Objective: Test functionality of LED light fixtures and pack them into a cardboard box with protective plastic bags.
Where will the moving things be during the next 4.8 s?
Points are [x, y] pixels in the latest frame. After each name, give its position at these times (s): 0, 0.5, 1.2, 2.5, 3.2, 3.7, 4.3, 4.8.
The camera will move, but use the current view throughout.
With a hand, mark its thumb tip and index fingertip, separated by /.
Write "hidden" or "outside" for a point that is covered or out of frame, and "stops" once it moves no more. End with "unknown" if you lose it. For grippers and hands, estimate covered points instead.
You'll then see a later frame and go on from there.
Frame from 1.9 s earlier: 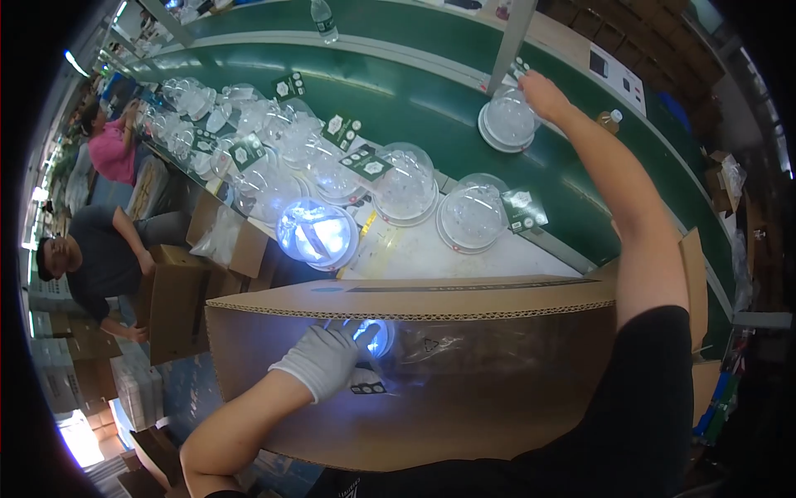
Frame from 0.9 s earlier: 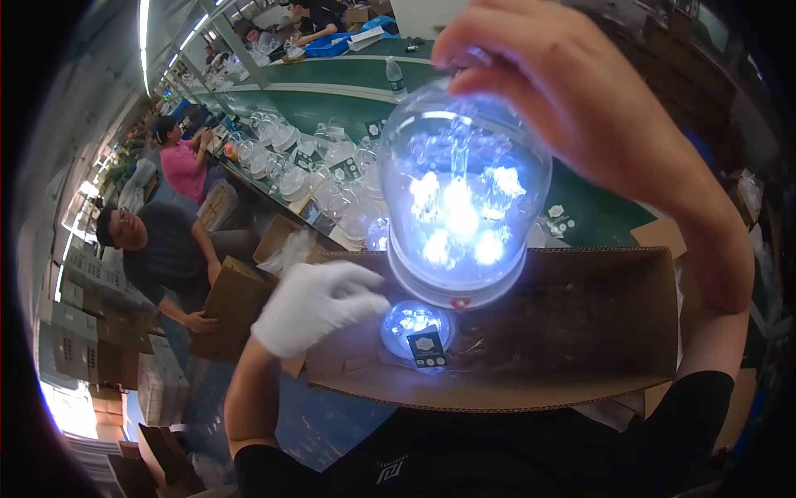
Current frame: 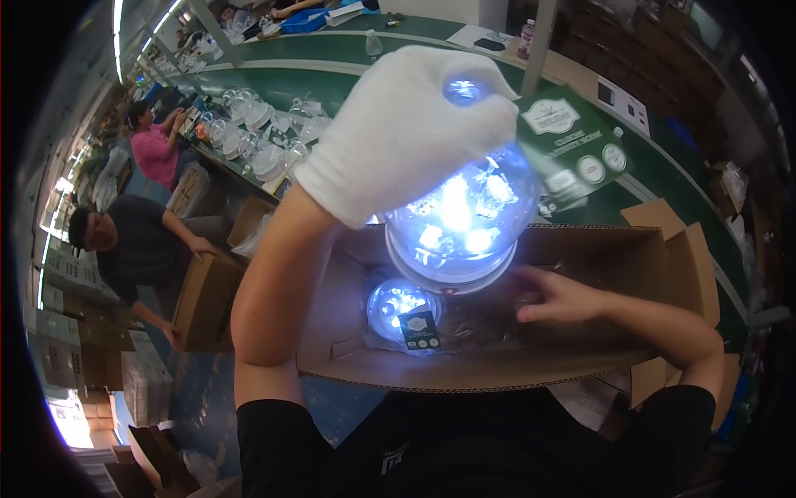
clear LED dome light with green tag: [458, 205] [456, 199] [481, 164] [422, 288] [436, 302] [488, 293] [514, 294] [487, 321]
left hand: [501, 108]/[493, 110] [476, 149]/[450, 91] [547, 248]/[570, 210] [318, 146]/[388, 141] [240, 243]/[327, 218] [436, 287]/[430, 240] [494, 282]/[485, 274] [477, 335]/[473, 325]
right hand: [514, 310]/[505, 281] [529, 208]/[465, 217] [552, 212]/[514, 211] [516, 252]/[481, 287] [520, 256]/[484, 284] [562, 262]/[535, 285] [576, 293]/[570, 304] [527, 292]/[515, 286]

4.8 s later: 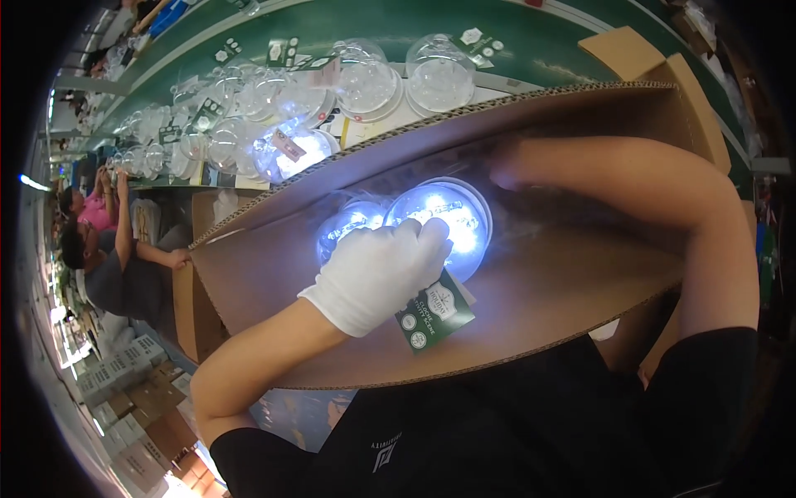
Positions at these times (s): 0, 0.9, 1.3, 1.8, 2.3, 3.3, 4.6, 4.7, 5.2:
clear LED dome light with green tag: [442, 227] [444, 231] [438, 230] [438, 212] [438, 209] [441, 198] [442, 209] stops
clear LED dome light with green tag: [439, 77] [439, 77] [439, 77] [439, 77] [439, 77] [439, 77] [427, 76] [428, 72] outside
left hand: [435, 249]/[424, 240] [448, 280]/[455, 262] [443, 279]/[450, 266] [427, 213]/[416, 202] [447, 227]/[435, 218] [451, 217]/[444, 211] [424, 52]/[425, 49] [429, 41]/[431, 35] unknown
right hand: [491, 164]/[475, 162] [471, 195]/[466, 186] [449, 177]/[443, 162] [525, 221]/[518, 213] [537, 212]/[527, 198] [527, 198]/[508, 177] [507, 188]/[502, 189] [503, 188]/[494, 182] [513, 144]/[465, 136]

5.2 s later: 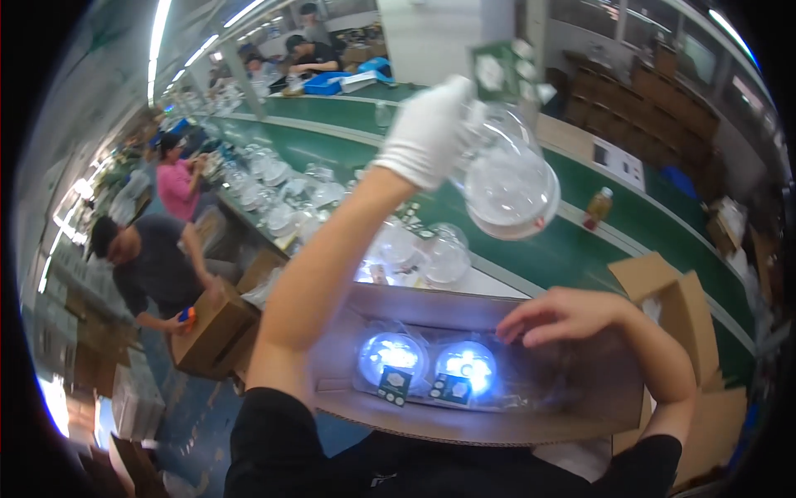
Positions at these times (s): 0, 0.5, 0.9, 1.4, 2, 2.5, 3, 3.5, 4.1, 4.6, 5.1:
clear LED dome light with green tag: [505, 174] [524, 232] [512, 254] [539, 229] [514, 222] [514, 259] [536, 246] [511, 262] [508, 260] [525, 341] [494, 292]
left hand: [478, 107]/[464, 106] [473, 132]/[461, 129] [497, 179]/[488, 152] [508, 278]/[465, 173] [544, 311]/[569, 289] [498, 181]/[492, 133] [456, 140]/[490, 152] [506, 167]/[501, 165] [416, 164]/[433, 130] [421, 228]/[424, 148] [328, 245]/[324, 192]
right hand: [525, 340]/[503, 328] [571, 294]/[565, 249] [588, 265]/[552, 255] [598, 248]/[556, 244] [597, 249]/[558, 245] [573, 254]/[534, 262] [589, 254]/[547, 257] [585, 251]/[547, 257] [585, 247]/[544, 252] [582, 252]/[542, 262] [590, 247]/[550, 251]

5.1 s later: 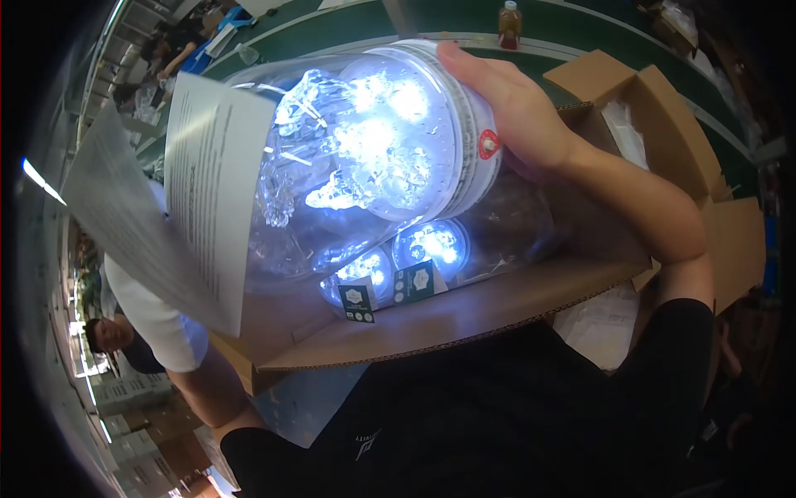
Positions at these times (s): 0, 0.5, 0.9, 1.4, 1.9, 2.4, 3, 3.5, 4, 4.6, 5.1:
clear LED dome light with green tag: [354, 162] [409, 240] [485, 221] [497, 222] [513, 240] [510, 247] [509, 250] [504, 228] [504, 225] [512, 228] [523, 231]
left hand: [168, 229]/[149, 186] [272, 229]/[261, 213] [297, 206]/[294, 155] [487, 243]/[479, 234] [544, 286]/[539, 277] [537, 294]/[532, 287] [537, 296]/[532, 288] [510, 225]/[498, 218] [512, 208]/[500, 201] [533, 233]/[523, 224] [534, 237]/[529, 229]
right hand: [447, 43]/[404, 78] [529, 132]/[500, 167] [526, 175]/[526, 170] [555, 178]/[544, 182] [556, 194]/[551, 192] [526, 197]/[509, 188] [566, 205]/[548, 185] [590, 265]/[594, 260] [548, 269]/[541, 246] [581, 284]/[574, 274] [598, 300]/[590, 293]

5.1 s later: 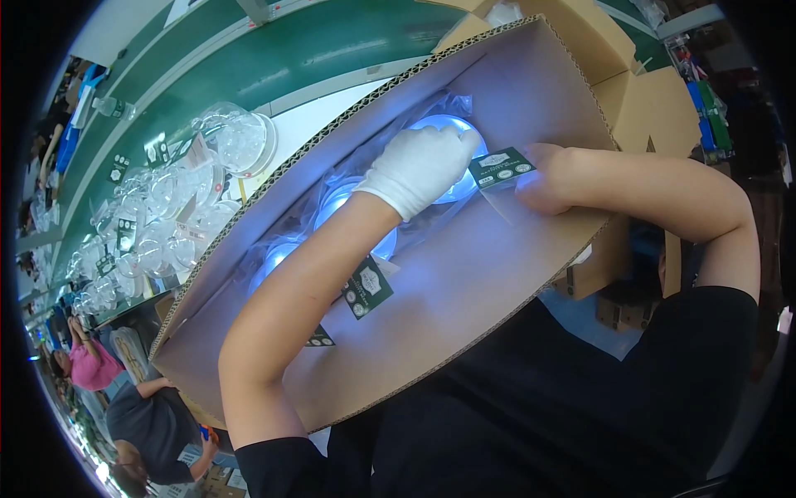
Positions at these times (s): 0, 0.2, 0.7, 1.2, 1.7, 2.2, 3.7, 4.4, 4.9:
clear LED dome light with green tag: [445, 154] [440, 154] [442, 149] [435, 143] [435, 146] [434, 153] stops
clear plastic bag: hidden hidden hidden [543, 34] [543, 34] [543, 34] [549, 38] outside outside
left hand: [463, 156]/[453, 148] [459, 157]/[456, 150] [456, 151]/[448, 144] [446, 162]/[441, 155] [442, 167]/[439, 160] [445, 174]/[437, 149] [220, 295]/[217, 270] [234, 299]/[232, 273] [315, 185]/[352, 107]
right hand: [554, 197]/[542, 193] [548, 198]/[539, 192] [602, 167]/[583, 148] [606, 62]/[596, 59] [533, 93]/[539, 76] [554, 71]/[561, 64] [574, 59]/[581, 59] outside [540, 21]/[545, 20]

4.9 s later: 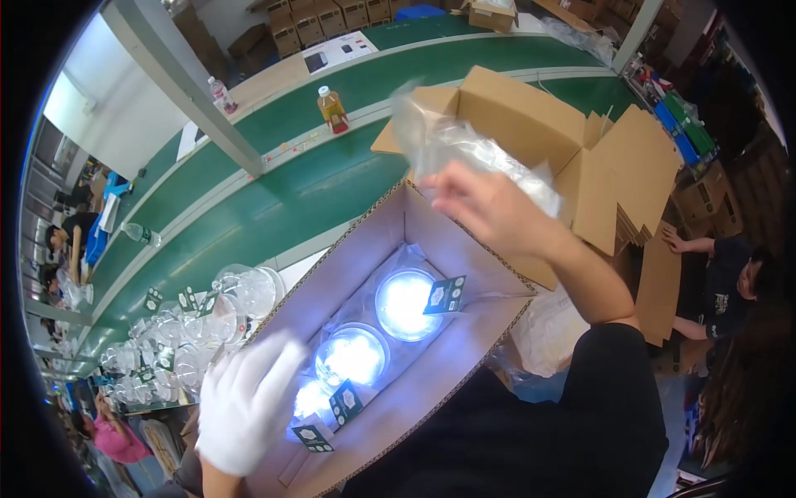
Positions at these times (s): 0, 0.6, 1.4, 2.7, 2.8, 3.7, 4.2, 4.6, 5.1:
clear plastic bag: [454, 149] [456, 169] [375, 281] [337, 354] [332, 361] [323, 369] [363, 350] [372, 359] [363, 353]
clear plastic bag: hidden hidden [495, 204] [424, 194] [424, 194] [424, 194] [424, 194] [424, 194] [442, 150]
left hand: [294, 381]/[300, 346] [426, 224]/[447, 202] [260, 442]/[263, 435] [246, 445]/[246, 443] [250, 442]/[250, 436] [303, 448]/[285, 431] [327, 455]/[300, 424] [293, 432]/[295, 428] [288, 434]/[289, 431]
right hand: [446, 194]/[451, 189] [475, 202]/[464, 193] [532, 170]/[537, 169] [467, 321]/[454, 286] [472, 315]/[461, 284] [445, 368]/[455, 355] [434, 423]/[407, 401] [470, 281]/[449, 268] [470, 211]/[437, 176]

